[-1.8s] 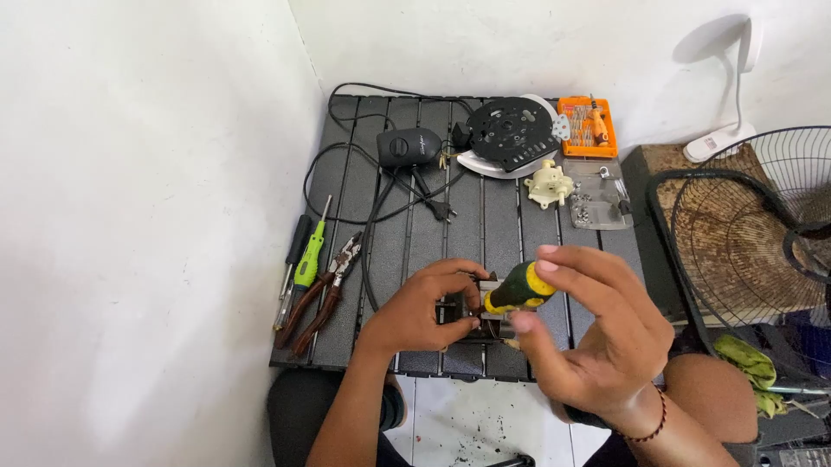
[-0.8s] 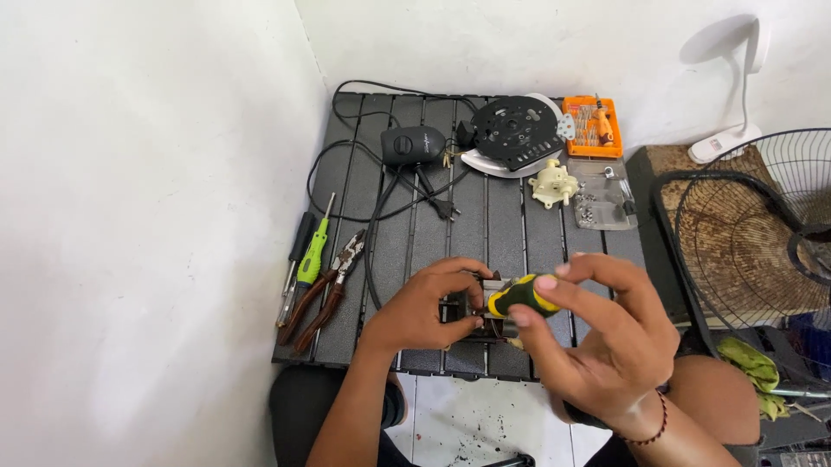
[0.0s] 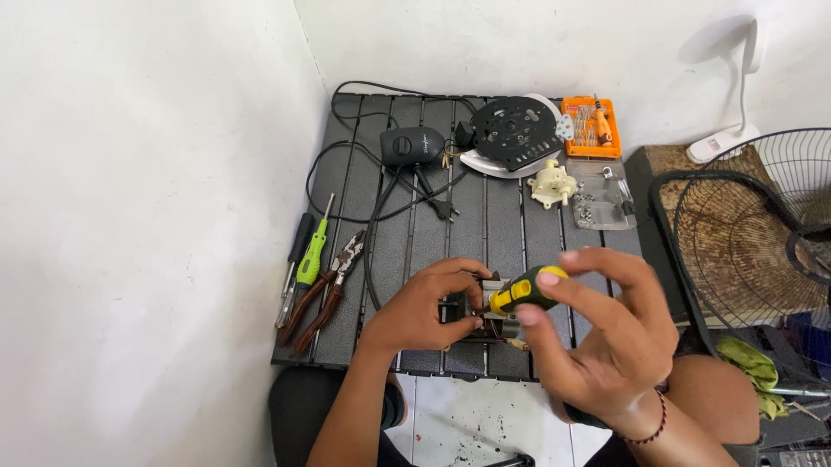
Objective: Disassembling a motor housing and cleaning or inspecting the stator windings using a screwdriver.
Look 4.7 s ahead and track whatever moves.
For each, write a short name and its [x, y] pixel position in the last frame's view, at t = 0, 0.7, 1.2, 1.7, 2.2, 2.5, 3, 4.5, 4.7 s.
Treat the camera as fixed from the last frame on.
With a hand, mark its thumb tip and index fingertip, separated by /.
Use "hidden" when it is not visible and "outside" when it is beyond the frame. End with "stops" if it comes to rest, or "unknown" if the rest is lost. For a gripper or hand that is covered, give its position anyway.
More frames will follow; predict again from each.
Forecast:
right hand: [531, 303]/[547, 280] [528, 307]/[551, 287] [543, 314]/[549, 285] [552, 302]/[548, 282] [520, 316]/[554, 288] [517, 315]/[552, 285] [542, 309]/[542, 278] [517, 314]/[541, 281] [521, 314]/[544, 282]

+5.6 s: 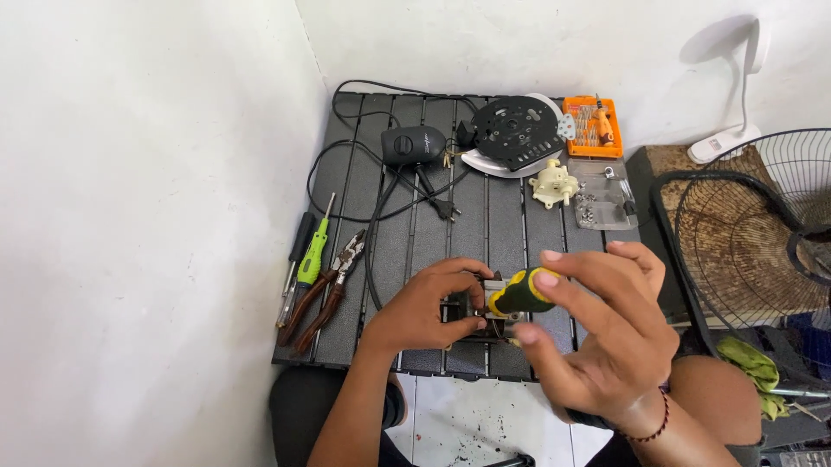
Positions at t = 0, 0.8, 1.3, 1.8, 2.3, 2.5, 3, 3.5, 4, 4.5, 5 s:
green and yellow screwdriver: [517, 296] [526, 298] [524, 298] [517, 293] [524, 286] [530, 284] [608, 259] [529, 248] [514, 258] [533, 259] [533, 259]
small metal screw: hidden hidden hidden hidden hidden hidden hidden [476, 281] [460, 258] [462, 272] [460, 279]
left hand: [482, 322]/[476, 311] [483, 323]/[476, 311] [483, 323]/[477, 312] [483, 320]/[481, 308] [483, 320]/[482, 308] [483, 320]/[482, 309] [479, 298]/[478, 293] [477, 283]/[486, 278] [454, 259]/[463, 251] [460, 274]/[462, 266] [456, 289]/[452, 282]
right hand: [525, 325]/[540, 285] [557, 313]/[565, 282] [532, 309]/[553, 284] [518, 314]/[544, 274] [542, 307]/[544, 269] [539, 295]/[561, 244] [609, 268]/[646, 215] [525, 267]/[520, 234] [514, 271]/[506, 244] [504, 279]/[513, 274] [467, 288]/[465, 288]

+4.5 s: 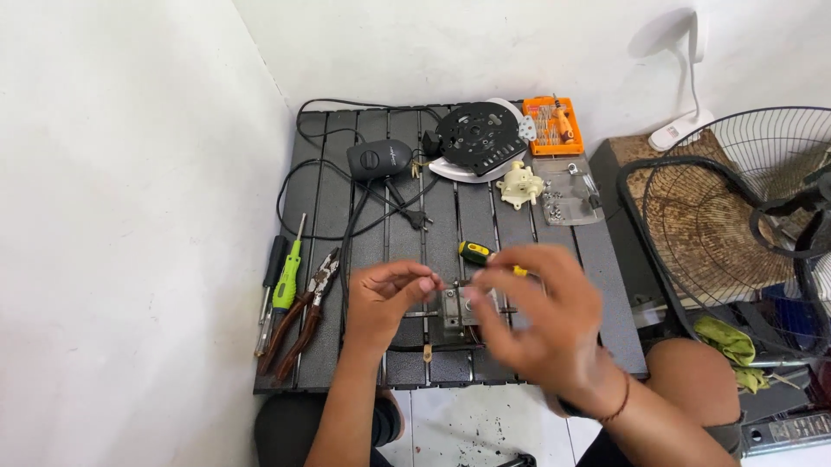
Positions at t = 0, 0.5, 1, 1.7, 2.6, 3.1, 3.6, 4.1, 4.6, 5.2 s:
green and yellow screwdriver: [491, 259] [491, 259] [491, 259] [491, 259] [491, 259] [491, 259] [515, 250] [539, 250] [537, 247] [537, 304]
small metal screw: [435, 282] [431, 290] [524, 213] hidden hidden hidden hidden hidden hidden hidden
left hand: [434, 284]/[435, 276] [429, 299]/[426, 293] [426, 303]/[437, 285] [428, 284]/[430, 271] [428, 288]/[430, 275] [434, 283]/[435, 273] [472, 342]/[465, 274] [482, 350]/[469, 274] [479, 356]/[469, 276] [480, 351]/[472, 281]
right hand: [470, 288]/[479, 281] [436, 299]/[434, 300] [533, 206]/[529, 209] [560, 173]/[566, 179] [565, 176]/[578, 201] [534, 198]/[536, 203] [520, 271]/[511, 259] [528, 275]/[523, 237] [528, 275]/[521, 241] [522, 365]/[564, 292]

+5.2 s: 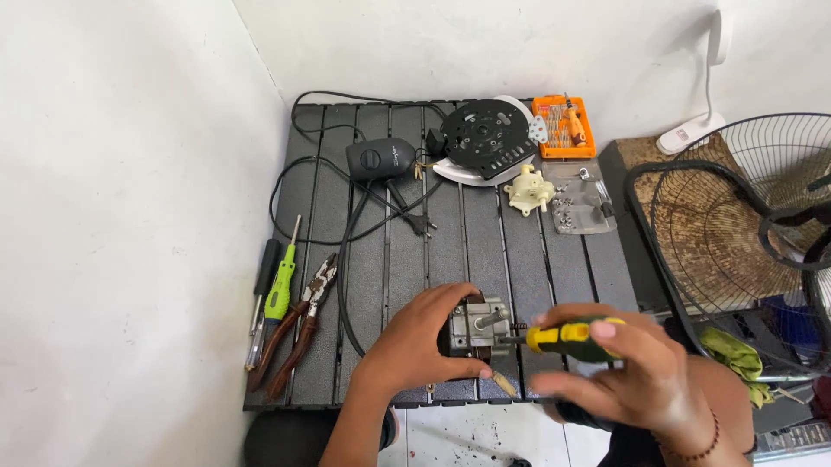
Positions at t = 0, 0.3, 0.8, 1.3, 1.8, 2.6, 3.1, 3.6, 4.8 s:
green and yellow screwdriver: [561, 337] [556, 342] [537, 333] [527, 338] [532, 328] [549, 343] [524, 326] [503, 332] [557, 294]
left hand: [488, 373]/[479, 295] [491, 374]/[481, 298] [496, 361]/[481, 295] [511, 349]/[492, 296] [511, 341]/[497, 298] stops
right hand: [538, 395]/[592, 325] [657, 360]/[612, 381] [625, 336]/[596, 342] [616, 345]/[595, 368] [610, 364]/[570, 384] [580, 357]/[586, 366] [614, 329]/[600, 364] [611, 350]/[579, 361] [574, 316]/[574, 351]

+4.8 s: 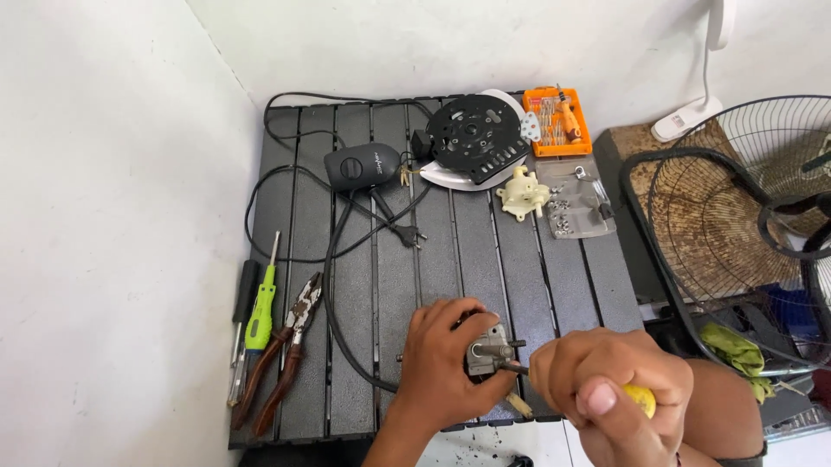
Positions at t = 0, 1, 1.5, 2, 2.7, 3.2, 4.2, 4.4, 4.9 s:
green and yellow screwdriver: [578, 387] [576, 417] [579, 419] [576, 404] [582, 398] [588, 399] [577, 402] [585, 453] [576, 387]
right hand: [592, 385]/[590, 415] [579, 422]/[563, 428] [575, 407]/[559, 423] [577, 397]/[548, 390] [595, 419]/[593, 441] [572, 377]/[578, 379] [548, 396]/[578, 369] outside [541, 394]/[555, 374]

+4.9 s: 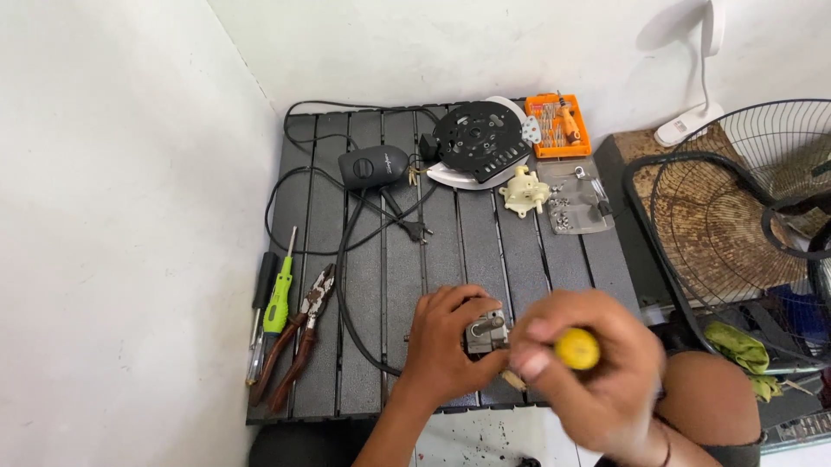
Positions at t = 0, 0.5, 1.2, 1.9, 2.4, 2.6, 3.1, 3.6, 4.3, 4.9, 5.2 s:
green and yellow screwdriver: [556, 345] [566, 368] [545, 357] [536, 348] [576, 352] [573, 347] [573, 338] [573, 336] [565, 335] [556, 342] [565, 356]
left hand: [505, 353]/[500, 308] [505, 352]/[501, 313] [509, 355]/[501, 316] [511, 343]/[501, 312] [512, 350]/[499, 305] [514, 352]/[498, 307] [507, 359]/[500, 322] [505, 359]/[504, 323] [507, 357]/[504, 324] [499, 357]/[502, 321] [499, 359]/[498, 305]
right hand: [525, 352]/[537, 335] [535, 375]/[568, 406] [591, 371]/[567, 393] [557, 310]/[530, 334] [629, 370]/[582, 334] [633, 351]/[569, 331] [639, 351]/[578, 318] [635, 346]/[583, 310] [615, 356]/[584, 307] [619, 341]/[551, 320] [603, 382]/[587, 334]

